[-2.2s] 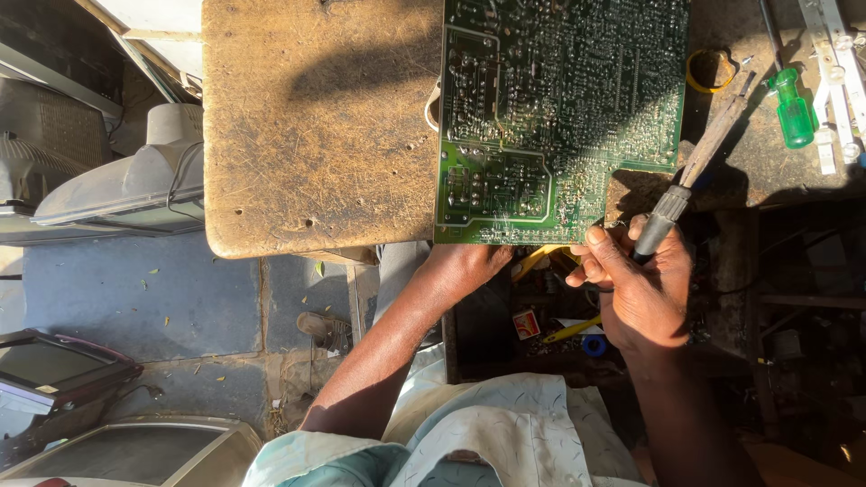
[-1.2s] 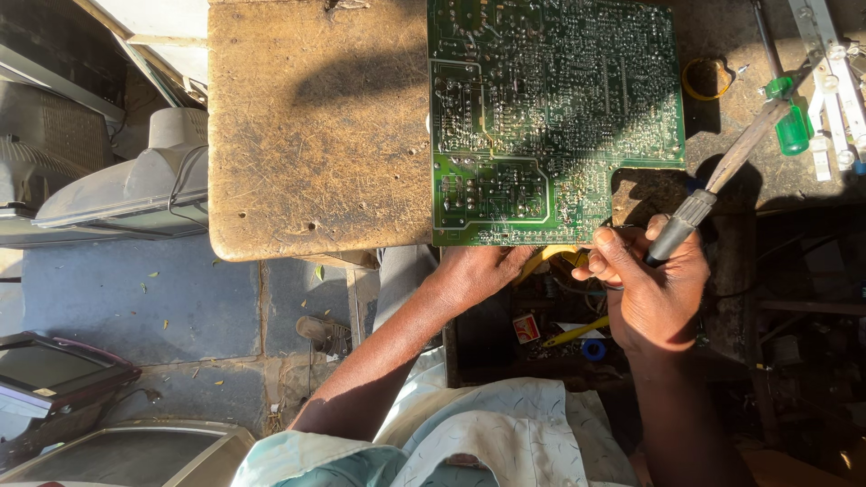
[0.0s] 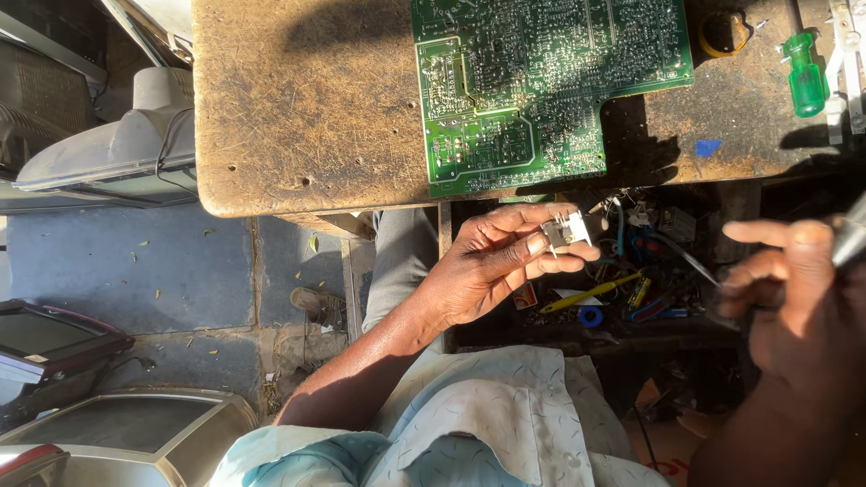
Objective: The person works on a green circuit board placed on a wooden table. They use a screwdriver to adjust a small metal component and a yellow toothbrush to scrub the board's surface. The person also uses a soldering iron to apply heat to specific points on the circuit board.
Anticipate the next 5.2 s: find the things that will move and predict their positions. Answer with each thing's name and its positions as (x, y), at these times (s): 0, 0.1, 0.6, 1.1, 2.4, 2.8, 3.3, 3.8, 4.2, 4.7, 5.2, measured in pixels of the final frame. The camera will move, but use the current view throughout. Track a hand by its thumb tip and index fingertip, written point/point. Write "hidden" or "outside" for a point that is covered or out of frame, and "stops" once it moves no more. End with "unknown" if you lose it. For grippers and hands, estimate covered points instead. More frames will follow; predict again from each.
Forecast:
soldering iron: (850, 233) hidden hidden hidden hidden outside hidden hidden hidden hidden hidden
small metal heat sink component: (566, 231) (570, 230) (576, 232) (576, 234) (581, 239) (567, 230) (558, 234) (570, 236) (577, 255) (534, 257) (546, 254)
left hand: (539, 240)/(571, 209) (547, 243)/(574, 214) (552, 247)/(578, 205) (552, 262)/(573, 210) (566, 264)/(574, 226) (545, 262)/(552, 219) (541, 262)/(549, 218) (557, 266)/(559, 224) (554, 284)/(569, 245) (531, 269)/(537, 252) (540, 259)/(550, 249)
right hand: (811, 241)/(789, 246) (853, 273)/(802, 279) (813, 305)/(806, 303) (831, 298)/(827, 293) (837, 233)/(844, 226) outside outside unknown

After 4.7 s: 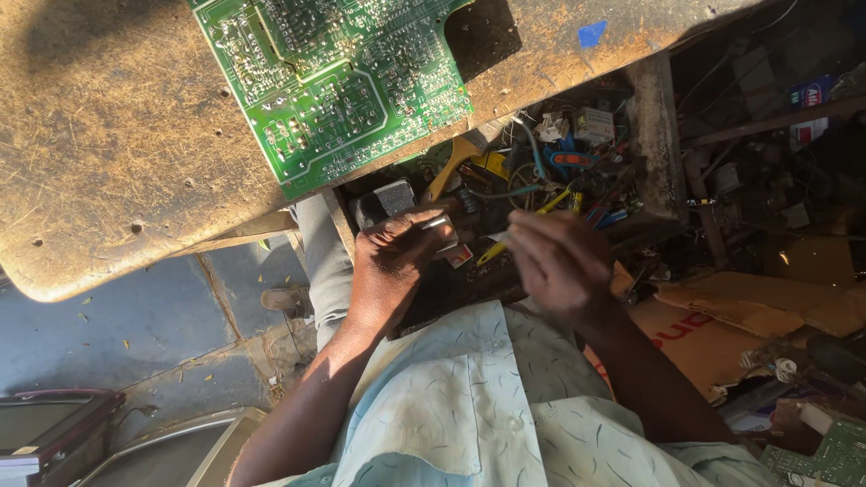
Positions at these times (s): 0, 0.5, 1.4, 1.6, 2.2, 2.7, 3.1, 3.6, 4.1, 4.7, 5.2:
green circuit board: (345, 47) (345, 47) (345, 47) (345, 47) (345, 47) outside outside outside outside stops
small metal heat sink component: (438, 229) (445, 225) (531, 150) (565, 54) (535, 48) (535, 48) (535, 49) (539, 45) (541, 48) (547, 34) (541, 60)
left hand: (446, 237)/(448, 216) (448, 227)/(457, 212) (452, 228)/(456, 196) (419, 213)/(411, 180) (504, 198)/(477, 140) (487, 107)/(472, 5) (537, 86)/outside (547, 88)/outside (547, 85)/(523, 10) (541, 44)/(528, 41) (524, 101)/(523, 50)
right hand: (505, 237)/(514, 226) (595, 183)/(606, 164) (530, 175)/(546, 150) (570, 84)/(599, 44) outside outside outside outside outside outside outside

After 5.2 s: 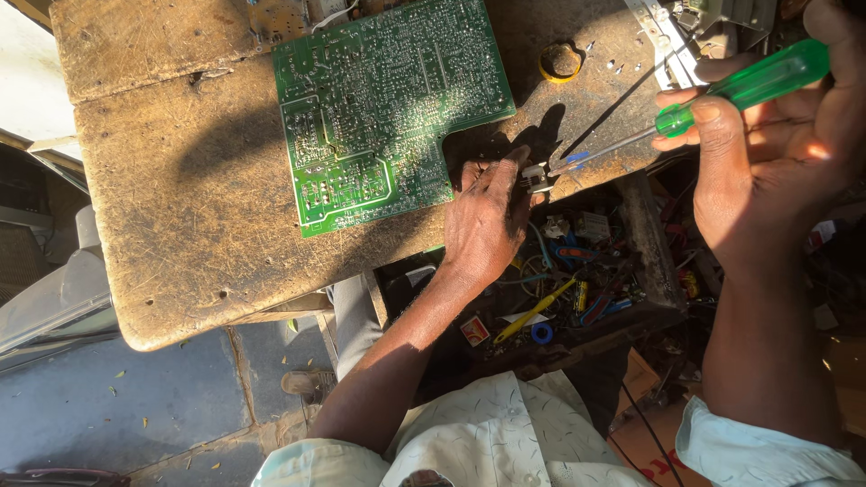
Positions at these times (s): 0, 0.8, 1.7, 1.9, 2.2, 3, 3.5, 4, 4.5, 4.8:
green-handled screwdriver: (677, 120) (606, 119) (522, 75) (558, 80) (545, 112) (585, 121) (586, 116) (604, 116) (594, 116) (607, 117)
left hand: (525, 204)/(523, 168) (537, 202)/(531, 173) (531, 200)/(537, 159) (530, 201)/(537, 162) (532, 204)/(539, 164) (536, 200)/(535, 158) (537, 203)/(535, 160) (536, 202)/(533, 169) (535, 204)/(536, 153) (531, 209)/(541, 173)
right hand: (708, 113)/(788, 55) (659, 104)/(688, 63) (683, 100)/(656, 134) (704, 90)/(667, 105) (688, 90)/(653, 101) (644, 91)/(683, 42) (633, 91)/(680, 38) (676, 104)/(726, 59) (658, 110)/(727, 41) (662, 112)/(747, 42)

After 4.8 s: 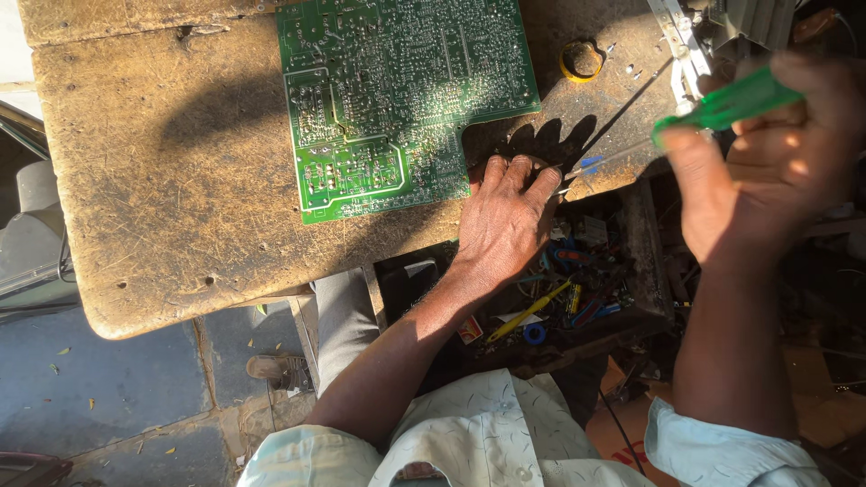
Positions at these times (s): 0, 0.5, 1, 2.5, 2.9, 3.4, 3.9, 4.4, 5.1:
green-handled screwdriver: (671, 130) (679, 130) (703, 129) (799, 194) (598, 162) (597, 183) (562, 175) (559, 187) (563, 189)
left hand: (540, 211)/(555, 175) (543, 207)/(553, 176) (540, 209)/(550, 184) (536, 207)/(543, 178) (554, 207)/(541, 174) (557, 203)/(540, 166) (545, 208)/(538, 165) (552, 213)/(540, 153) (554, 212)/(548, 165)
right hand: (701, 127)/(800, 64) (709, 125)/(818, 58) (722, 133)/(838, 88) (809, 168)/outside (574, 169)/(580, 139) (565, 188)/(581, 156) (553, 190)/(565, 162) (560, 191)/(565, 174) (568, 190)/(569, 176)

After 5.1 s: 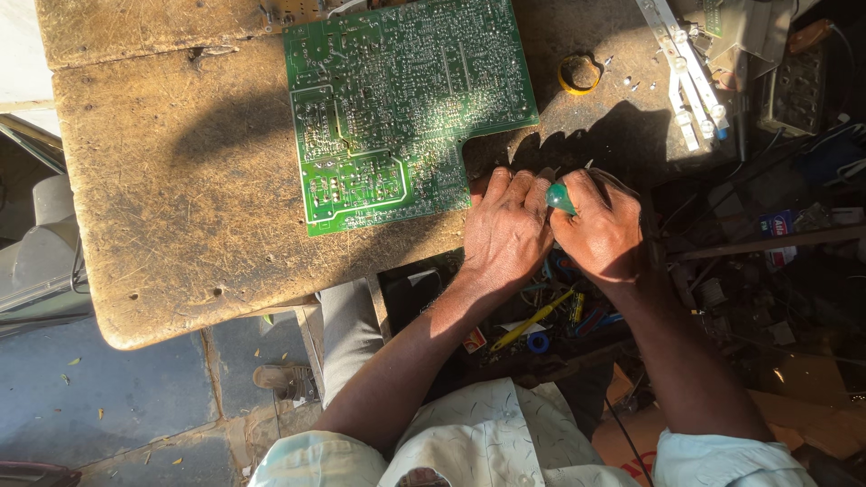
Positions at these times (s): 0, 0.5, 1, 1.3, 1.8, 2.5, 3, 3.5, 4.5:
small metal heat sink component: hidden hidden (560, 186) (566, 194) (562, 199) (538, 187) (539, 195) (537, 195) (614, 125)
green-handled screwdriver: (559, 198) (583, 191) (798, 208) (637, 206) (641, 198) (735, 238) (713, 239) (673, 275) (789, 372)
left hand: (551, 219)/(544, 174) (556, 218)/(545, 170) (553, 214)/(549, 180) (554, 216)/(553, 176) (559, 221)/(559, 171) (539, 215)/(540, 161) (547, 223)/(549, 173) (547, 222)/(542, 177) (639, 145)/(619, 119)
right hand: (563, 198)/(564, 185) (566, 189)/(586, 188) (751, 185)/(782, 164) (603, 201)/(606, 184) (618, 201)/(624, 183) (799, 247)/(849, 231) (742, 242)/(818, 239) (696, 278)/(769, 298) (799, 348)/(864, 357)

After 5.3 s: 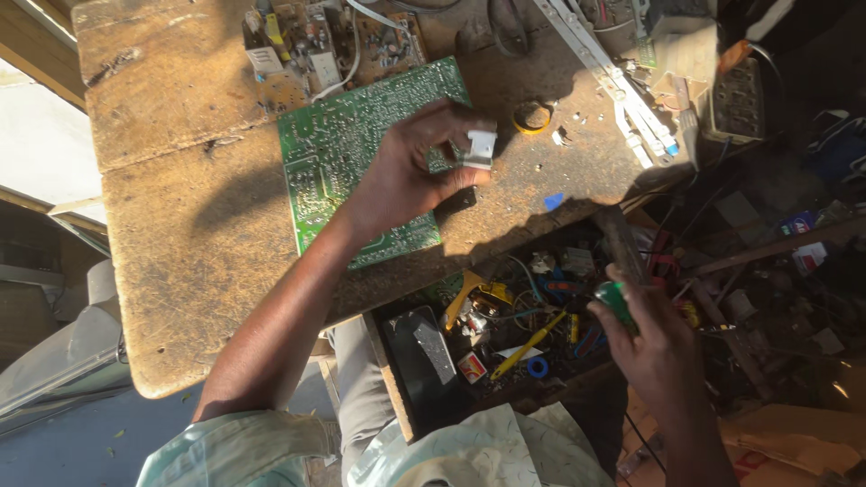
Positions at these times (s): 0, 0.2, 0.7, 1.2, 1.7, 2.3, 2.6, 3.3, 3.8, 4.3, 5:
green circuit board: (368, 152) (368, 152) (368, 152) (368, 152) (368, 152) (408, 157) (394, 162) (394, 110) (384, 47) (390, 33) (413, 15)
small metal heat sink component: (478, 149) (471, 176) (497, 194) (517, 235) (698, 272) hidden hidden hidden hidden hidden hidden
green-handled screwdriver: (616, 300) (555, 284) (473, 303) stops
left hand: (492, 177)/(497, 134) (480, 203)/(482, 165) (496, 223)/(500, 174) (511, 265)/(529, 195) (394, 116)/(361, 62) (324, 125)/(285, 113) (324, 121)/(290, 123) (261, 86)/(292, 99) (291, 93)/(303, 66) (302, 99)/(312, 68) (313, 100)/(324, 69)
right hand: (600, 311)/(616, 276) (568, 301)/(576, 270) (548, 262)/(559, 230) (535, 244)/(539, 222) (700, 266)/(705, 264) (586, 255)/(600, 238) (438, 252)/(433, 228) (488, 129)/(479, 118) (488, 54)/(486, 44) (491, 49)/(492, 44) (517, 42)/(514, 43)

